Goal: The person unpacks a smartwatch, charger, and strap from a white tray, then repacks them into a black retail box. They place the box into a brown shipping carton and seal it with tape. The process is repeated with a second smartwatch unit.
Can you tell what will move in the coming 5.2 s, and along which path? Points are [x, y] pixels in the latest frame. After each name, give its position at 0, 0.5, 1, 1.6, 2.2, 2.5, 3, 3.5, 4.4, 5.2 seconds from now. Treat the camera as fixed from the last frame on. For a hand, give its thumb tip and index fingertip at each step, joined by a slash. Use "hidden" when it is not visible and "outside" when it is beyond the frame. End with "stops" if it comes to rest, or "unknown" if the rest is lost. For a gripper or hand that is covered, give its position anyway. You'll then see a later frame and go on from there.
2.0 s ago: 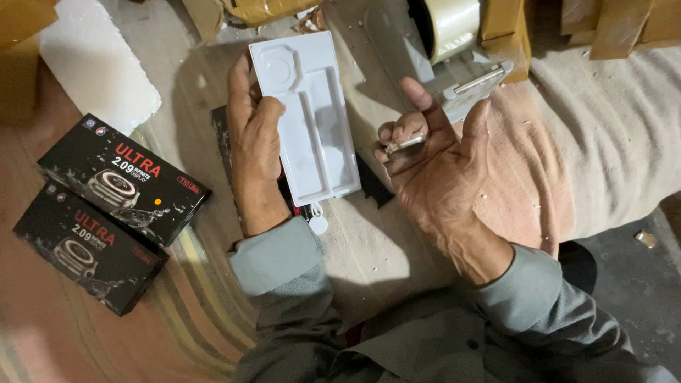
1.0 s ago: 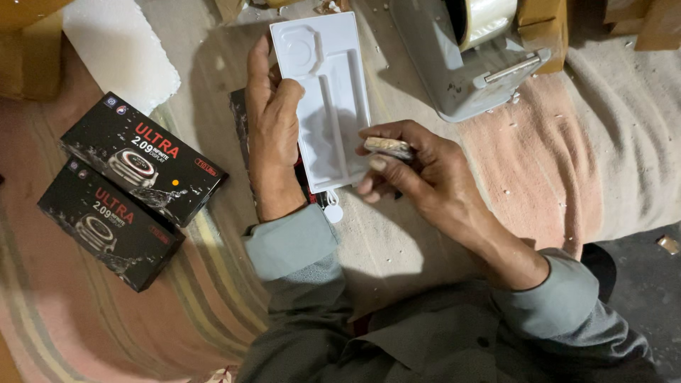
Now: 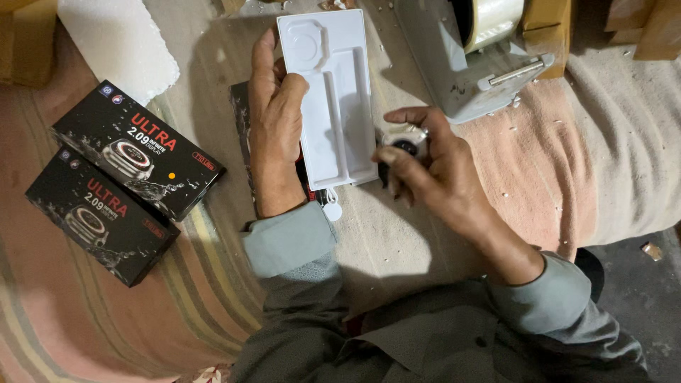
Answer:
white plastic tray: [329, 99] [327, 100] [329, 98] [330, 99] [358, 105] [358, 105] [356, 105] [368, 115] [372, 110] [280, 96]
smartwatch body: [403, 144] [410, 151] [424, 123] [441, 132] [371, 85] [362, 57] [395, 63] [340, 54] [346, 51] [234, 47]
long black ribbed strap: [383, 173] [383, 173] [383, 173] [383, 173] [383, 173] [383, 173] [383, 173] [383, 173] [383, 173] [389, 157]
left hand: [298, 73]/[288, 26] [297, 72]/[287, 23] [298, 68]/[287, 25] [300, 73]/[289, 23] [324, 71]/[308, 21] [327, 73]/[319, 32] [331, 72]/[332, 34] [335, 71]/[337, 33] [343, 86]/[340, 40] [228, 63]/[224, 48]
right hand: [391, 150]/[393, 126] [408, 145]/[387, 135] [440, 127]/[398, 106] [425, 124]/[448, 85] [379, 77]/[379, 70] [380, 60]/[378, 51] [381, 57]/[387, 29] [355, 57]/[348, 20] [367, 69]/[374, 67] [397, 160]/[404, 153]

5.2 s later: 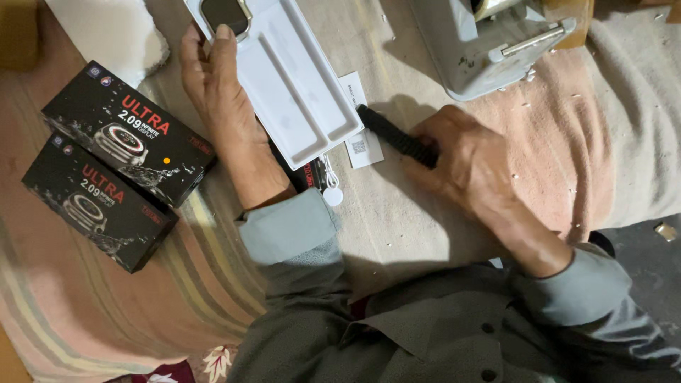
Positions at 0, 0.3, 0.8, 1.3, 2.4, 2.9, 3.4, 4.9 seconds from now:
white plastic tray: [279, 69] [288, 74] [300, 86] [320, 75] [301, 74] [309, 78] [296, 74] [279, 78]
smartwatch body: [225, 14] [239, 17] [255, 24] [283, 15] [254, 19] [263, 20] [249, 22] [223, 25]
long black ribbed strap: [398, 136] [404, 165] [410, 142] [412, 119] [327, 78] [333, 83] [323, 76] [306, 80]
short black buckle strap: hidden hidden [403, 132] [403, 132] [403, 132] [406, 122] [381, 131] [316, 92]
left hand: [219, 33]/[214, 15] [232, 34]/[226, 17] [248, 38]/[240, 19] [275, 38]/[272, 17] [247, 28]/[248, 30] [253, 31]/[258, 22] [240, 36]/[238, 21] [212, 33]/[219, 30]
right hand: [407, 139]/[415, 131] [446, 148]/[446, 135] [415, 113]/[430, 101] [433, 116]/[439, 120] [450, 115]/[454, 113] [423, 129]/[435, 122] [401, 123]/[409, 121] [386, 91]/[399, 103]

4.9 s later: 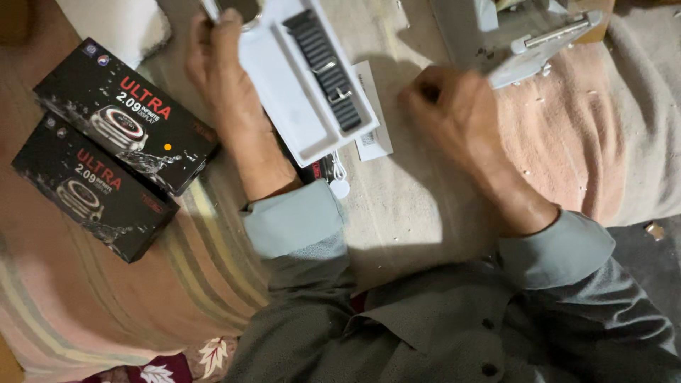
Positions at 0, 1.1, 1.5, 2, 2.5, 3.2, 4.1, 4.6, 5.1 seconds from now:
white plastic tray: [293, 66] [286, 68] [293, 63] [367, 67] [308, 64] [311, 61] [364, 82] [373, 88] [381, 85]
smartwatch body: [238, 9] [228, 15] [237, 2] [327, 3] [250, 6] [270, 1] [346, 12] [355, 20] [369, 17]
long black ribbed strap: [321, 68] [315, 70] [326, 68] [390, 54] [340, 67] [346, 75] [382, 117] hidden hidden
short black buckle strap: [331, 81] [324, 80] [332, 75] [396, 67] [349, 78] [351, 78] [382, 104] hidden hidden
white charging cable: [338, 179] [338, 179] [401, 143] [372, 81] [305, 75] [312, 78] [350, 100] [358, 104] [368, 125]
white paper manual: [371, 113] [371, 113] [371, 113] [371, 113] [371, 113] [407, 101] [400, 147] [362, 128] [417, 118]
left hand: [227, 16]/[233, 14] [215, 31]/[201, 5] [229, 20]/[232, 6] [321, 24]/outside [249, 20]/[241, 11] [296, 40]/outside [326, 15]/outside [334, 26]/[339, 8] [355, 17]/outside
right hand: [403, 81]/[413, 95] [348, 167]/[351, 158] [421, 163]/[424, 147] [388, 99]/[408, 102] [454, 109]/[456, 107] [418, 102]/[423, 100] [484, 93]/[459, 107] [403, 84]/[416, 68] [405, 124]/[420, 58]

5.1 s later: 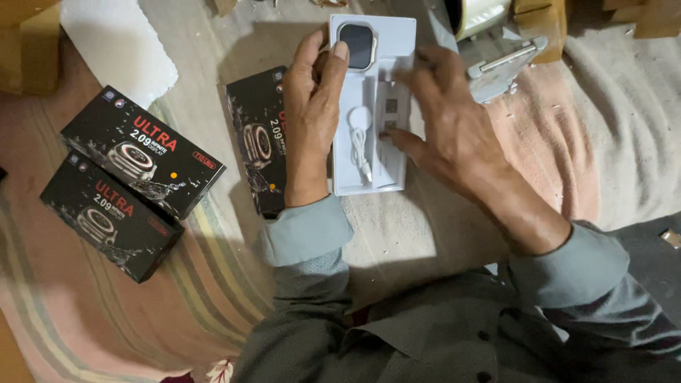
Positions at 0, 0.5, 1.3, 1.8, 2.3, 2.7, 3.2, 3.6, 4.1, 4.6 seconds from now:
white plastic tray: [370, 104] [374, 112] [373, 132] [376, 122] [379, 127] [386, 127] [379, 120] [379, 126] [374, 118] [343, 116]
smartwatch body: [355, 46] [367, 53] [362, 53] [370, 56] [369, 54] [369, 59] [369, 64] [377, 68] [362, 61] [319, 61]
long black ribbed strap: hidden hidden hidden [351, 97] [366, 119] [378, 137] [392, 159] [386, 164] [397, 176] hidden
short black buckle strap: hidden hidden [395, 118] [394, 127] [398, 134] [402, 151] [398, 123] [395, 127] [392, 131] [362, 125]
white charging cable: [360, 140] [355, 151] [354, 171] [354, 166] [359, 169] [370, 181] [360, 160] [361, 165] [359, 159] [332, 156]
white paper manual: [390, 130] [395, 157] [395, 104] [376, 118] [370, 111] [360, 142] [389, 181] [385, 183] [389, 172] [401, 188]
left hand: [342, 47]/[344, 27] [352, 52]/[357, 30] [354, 67]/[366, 48] [350, 78]/[350, 51] [352, 83]/[355, 58] [355, 63]/[367, 51] [351, 63]/[358, 49] [362, 66]/[369, 54] [346, 62]/[355, 47] [304, 64]/[309, 46]
right hand: [396, 139]/[404, 78] [412, 108]/[430, 101] [434, 49]/[443, 39] [443, 72]/[434, 62] [408, 86]/[421, 51] [385, 124]/[359, 79] [424, 139]/[413, 133] [407, 141]/[394, 144] [423, 157]/[408, 150] [419, 140]/[404, 134]

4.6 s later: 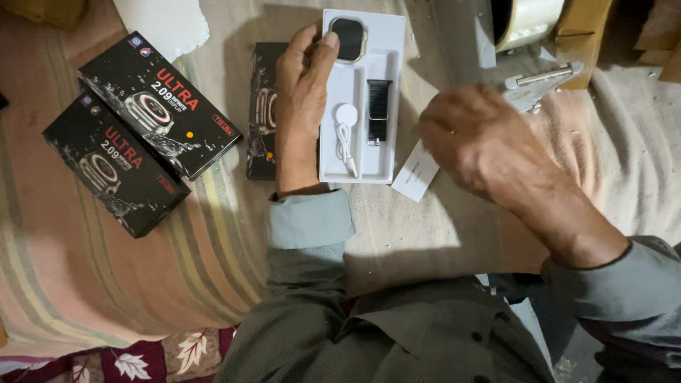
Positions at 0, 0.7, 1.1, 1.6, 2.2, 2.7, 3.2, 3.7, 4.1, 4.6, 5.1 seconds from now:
white plastic tray: [361, 98] [303, 78] [336, 91] [337, 88] [339, 91] [343, 90] [369, 102] [345, 89] [319, 84] [362, 96] [373, 99]
smartwatch body: [347, 39] [270, 27] [316, 32] [318, 29] [321, 33] [323, 32] [356, 41] [329, 31] [296, 29] [349, 37] [364, 38]
long black ribbed strap: hidden hidden hidden [430, 149] [424, 147] [419, 148] [399, 85] [368, 106] [346, 96] [380, 113] [389, 126]
short black buckle strap: [378, 111] [420, 78] [396, 113] [402, 105] [402, 105] [402, 105] [402, 105] [402, 105] [401, 109] [407, 112] [388, 133]
white charging cable: [345, 136] [305, 118] [329, 130] [330, 126] [331, 129] [333, 129] [352, 140] [334, 130] [321, 124] [347, 136] [355, 138]
white paper manual: [419, 168] [417, 153] [417, 153] [423, 160] [448, 165] [444, 177] stops
left hand: [333, 39]/[338, 23] [261, 29]/[271, 25] [298, 32]/[305, 23] [303, 30]/[309, 21] [304, 31]/[309, 23] [306, 32]/[312, 21] [337, 39]/[346, 26] [312, 29]/[323, 25] [282, 26]/[293, 16] [334, 36]/[341, 19] [347, 38]/[354, 20]
right hand: [435, 130]/[421, 123] [438, 85]/[447, 76] [446, 129]/[409, 119] [434, 177]/[429, 170] [467, 123]/[449, 117] [424, 130]/[445, 108] [425, 59]/[422, 35] [436, 90]/[437, 71] [415, 118]/[428, 106] [431, 80]/[431, 76] [398, 101]/[414, 59]

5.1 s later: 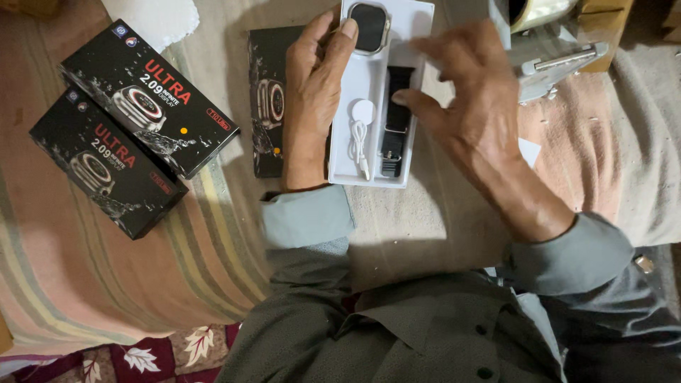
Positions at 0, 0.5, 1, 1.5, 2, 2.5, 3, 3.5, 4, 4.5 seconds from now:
white plastic tray: [379, 94] [428, 63] [444, 52] [419, 54] [421, 57] [427, 53] [428, 60] [418, 55] [442, 43] [490, 69]
smartwatch body: [368, 28] outside [514, 8] [492, 18] [491, 22] [497, 16] [503, 20] [509, 23] outside [576, 28]
long black ribbed strap: [396, 123] [422, 106] [411, 82] [393, 81] [393, 83] [397, 90] [401, 92] [400, 91] [417, 85] [457, 128]
short black buckle strap: [395, 130] [410, 116] [398, 84] [382, 83] [382, 84] [387, 92] [391, 93] [389, 92] [403, 86] [441, 128]
white charging cable: [360, 135] [380, 88] [389, 40] [373, 41] [373, 43] [379, 50] [348, 68] hidden hidden hidden
white paper manual: [527, 152] [503, 145] [485, 139] [470, 134] [469, 153] [489, 144] [412, 49] [422, 33] [440, 35] [490, 77]
black Ultra retail box: [272, 102] [272, 102] [272, 102] [272, 102] [272, 102] [272, 102] [272, 102] [272, 102] [272, 102] [293, 101]
left hand: [350, 27]/[357, 7] [287, 22]/outside [322, 16]/[370, 4] [304, 18]/outside [309, 17]/outside [318, 16]/[363, 16] [323, 18]/[366, 23] [359, 34]/[367, 22] [370, 31]/[366, 11] [318, 46]/[266, 13]
right hand: [405, 97]/[423, 51] [468, 77]/[453, 79] [478, 92]/[460, 105] [473, 146]/[497, 118] [479, 143]/[476, 143] [512, 138]/[503, 124] [422, 22]/[422, 6] [476, 30]/[483, 28] [466, 79]/[441, 72] [505, 113]/[476, 100]

